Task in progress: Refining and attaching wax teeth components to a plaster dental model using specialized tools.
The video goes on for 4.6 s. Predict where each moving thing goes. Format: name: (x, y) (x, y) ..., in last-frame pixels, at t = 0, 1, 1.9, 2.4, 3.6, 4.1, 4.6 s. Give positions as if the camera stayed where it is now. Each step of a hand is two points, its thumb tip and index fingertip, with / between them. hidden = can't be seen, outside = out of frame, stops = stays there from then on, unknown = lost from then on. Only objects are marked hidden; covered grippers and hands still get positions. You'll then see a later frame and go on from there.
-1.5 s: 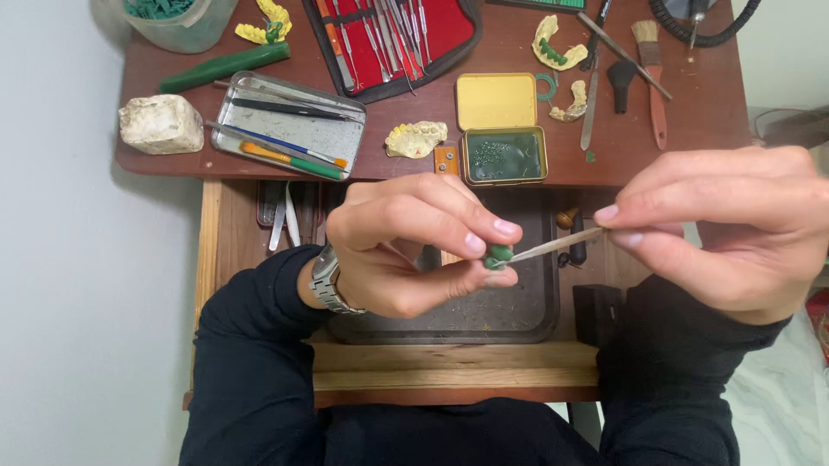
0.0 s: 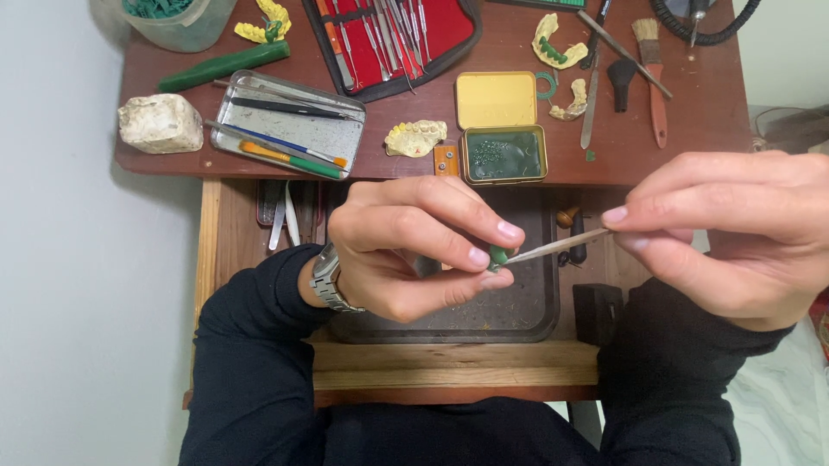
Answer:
small green wax teeth piece: (497, 258) (500, 246) (485, 204) (490, 203) (487, 236) (485, 247) (488, 250)
slim pointed metal needle file: (573, 242) (599, 241) (587, 207) (571, 208) (558, 223) (558, 227) (561, 231)
left hand: (499, 281)/(480, 266) (497, 273)/(478, 251) (502, 228)/(479, 191) (509, 221)/(474, 203) (499, 277)/(473, 248) (494, 272)/(463, 246) (495, 279)/(463, 251)
right hand: (627, 243)/(615, 214) (654, 236)/(652, 210) (645, 215)/(654, 185) (629, 217)/(628, 182) (616, 218)/(608, 194) (625, 220)/(609, 194) (626, 224)/(613, 197)

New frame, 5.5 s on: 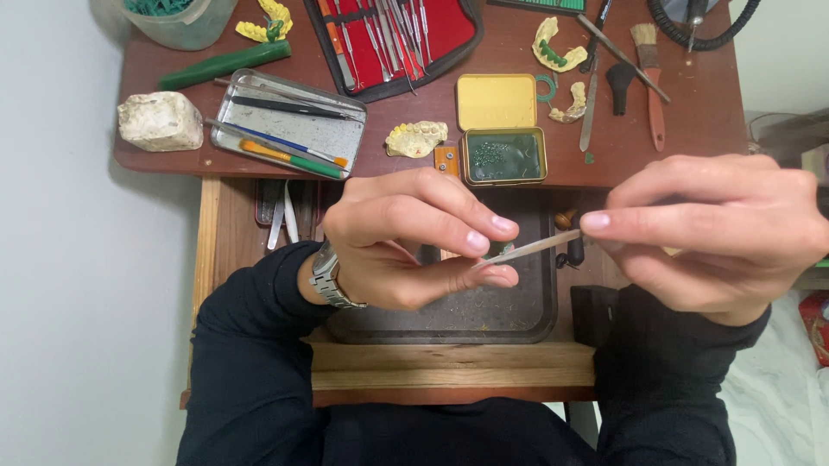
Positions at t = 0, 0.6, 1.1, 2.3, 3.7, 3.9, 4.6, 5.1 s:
slim pointed metal needle file: (541, 245) (576, 233) (564, 237) (564, 239) (550, 241) (527, 247) (568, 236) (593, 242)
left hand: (503, 284)/(478, 249) (506, 288)/(474, 252) (504, 293)/(471, 256) (493, 284)/(465, 260) (495, 286)/(454, 241) (493, 275)/(455, 242) (489, 277)/(457, 243) (498, 274)/(466, 236)
right hand: (611, 241)/(598, 218) (643, 227)/(629, 205) (628, 236)/(611, 214) (632, 242)/(617, 214) (618, 237)/(604, 216) (591, 241)/(582, 224) (638, 230)/(624, 208) (655, 250)/(657, 214)

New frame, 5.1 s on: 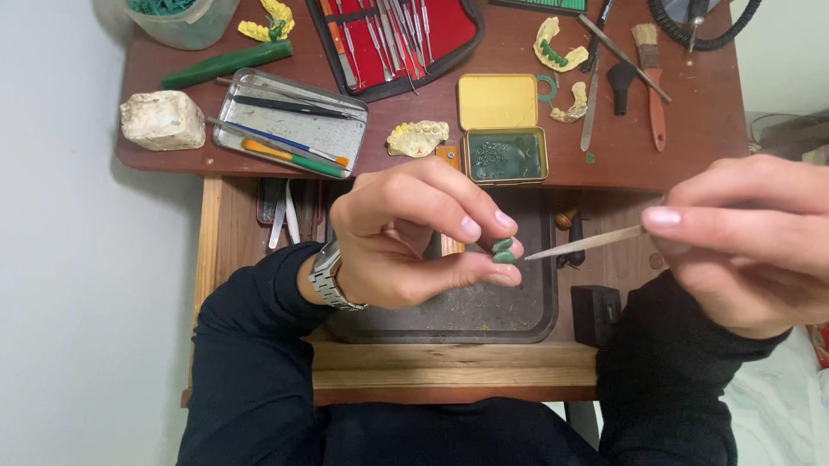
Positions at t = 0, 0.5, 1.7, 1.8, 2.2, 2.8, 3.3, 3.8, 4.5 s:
slim pointed metal needle file: (595, 242) (564, 244) (552, 237) (568, 236) (540, 236) (524, 233) (561, 250) (521, 237) (624, 217)
left hand: (500, 274)/(469, 236) (501, 280)/(472, 242) (508, 277)/(482, 217) (511, 274)/(484, 219) (519, 270)/(491, 218) (520, 263)/(493, 223) (515, 262)/(475, 192) (520, 260)/(471, 193) (514, 277)/(470, 183)
right hand: (656, 251)/(659, 214) (632, 244)/(620, 221) (623, 247)/(616, 230) (632, 244)/(633, 233) (611, 254)/(599, 228) (582, 262)/(586, 223) (626, 259)/(624, 235) (585, 263)/(592, 228) (677, 241)/(711, 202)

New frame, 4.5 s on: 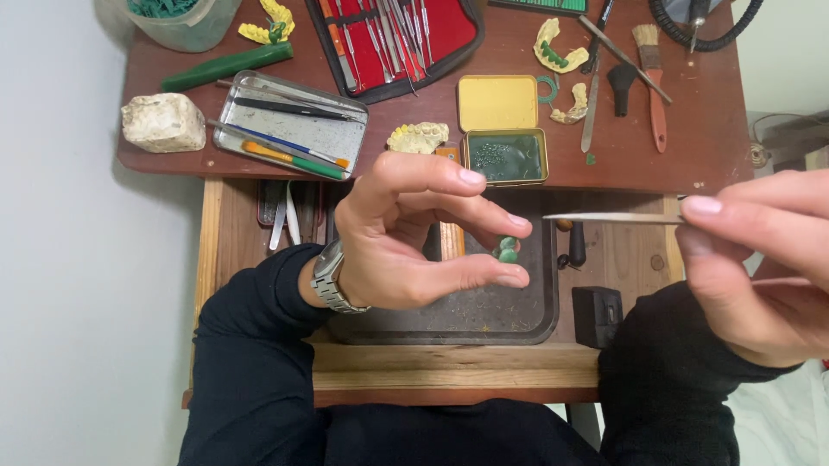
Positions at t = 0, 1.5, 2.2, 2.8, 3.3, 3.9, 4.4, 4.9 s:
slim pointed metal needle file: (622, 217) (552, 247) (516, 236) (580, 248) (537, 232) (595, 253) (565, 248) (550, 242)
left hand: (511, 279)/(465, 185) (514, 279)/(468, 198) (511, 266)/(459, 195) (512, 265)/(463, 191) (513, 266)/(460, 187) (513, 282)/(462, 203) (513, 275)/(462, 198) (514, 273)/(462, 196)
right hand: (676, 241)/(709, 202) (622, 264)/(618, 231) (572, 266)/(588, 227) (643, 255)/(657, 228) (602, 253)/(603, 216) (664, 260)/(673, 235) (639, 265)/(639, 229) (621, 270)/(621, 228)

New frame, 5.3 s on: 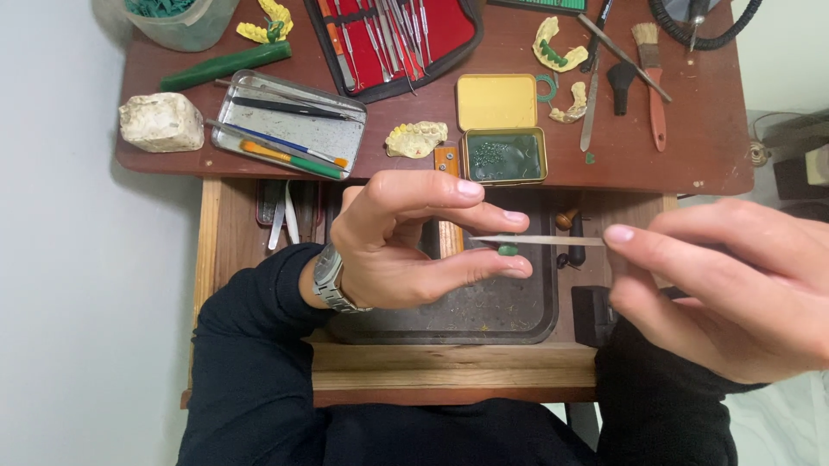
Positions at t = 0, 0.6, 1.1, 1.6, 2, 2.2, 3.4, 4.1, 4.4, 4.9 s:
small green wax teeth piece: (508, 249) (510, 249) (510, 250) (509, 255) (511, 249) (513, 249) (515, 251) (523, 257) (521, 256) (514, 249)
slim pointed metal needle file: (549, 241) (593, 244) (563, 253) (588, 258) (552, 253) (574, 254) (565, 249) (594, 251) (586, 249) (623, 242)
left hand: (515, 273)/(462, 192) (515, 273)/(464, 202) (522, 269)/(475, 207) (518, 271)/(472, 207) (523, 269)/(487, 200) (523, 263)/(495, 199) (527, 268)/(506, 195) (531, 271)/(520, 197) (530, 269)/(521, 195) (522, 272)/(508, 248)
right hand: (618, 265)/(619, 228) (659, 261)/(664, 230) (630, 266)/(625, 245) (658, 270)/(654, 238) (627, 268)/(621, 240) (647, 269)/(638, 239) (637, 263)/(623, 226) (671, 268)/(660, 227) (661, 265)/(644, 226) (684, 249)/(701, 220)

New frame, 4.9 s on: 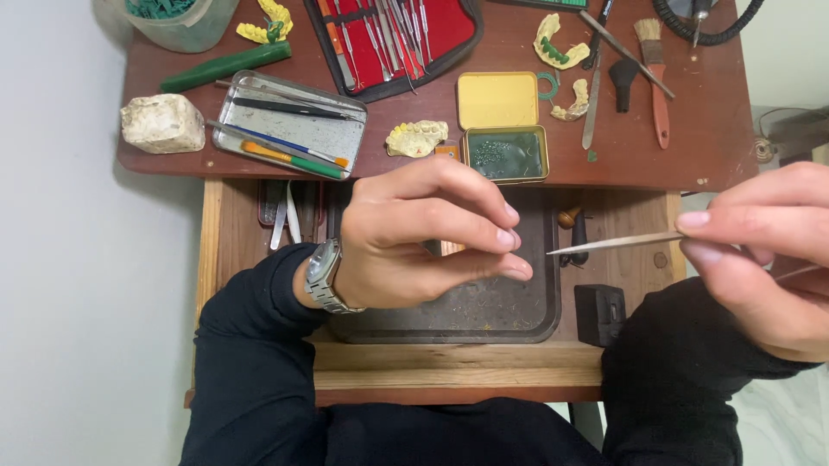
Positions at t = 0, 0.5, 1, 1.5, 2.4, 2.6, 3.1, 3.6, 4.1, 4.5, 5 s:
small green wax teeth piece: (513, 248) (506, 241) (493, 245) (490, 246) (489, 244) (489, 244) (488, 243) (489, 244) stops
slim pointed metal needle file: (624, 241) (628, 231) (582, 247) (555, 249) (575, 235) (590, 233) (543, 238) (536, 234) (593, 237) (568, 244) (563, 247)
left hand: (522, 271)/(507, 247) (505, 263)/(486, 253) (514, 284)/(481, 231) (511, 273)/(479, 236) (512, 272)/(474, 227) (510, 273)/(471, 223) (509, 271)/(473, 221) (508, 270)/(470, 216) (500, 272)/(470, 213) (500, 267)/(471, 217) (508, 269)/(470, 216)
right hand: (687, 247)/(703, 217) (688, 233)/(706, 206) (644, 247)/(650, 226) (621, 251)/(619, 227) (632, 243)/(642, 214) (647, 237)/(662, 209) (610, 244)/(610, 215) (597, 237)/(601, 211) (650, 245)/(674, 214) (626, 255)/(635, 223) (629, 256)/(632, 228)

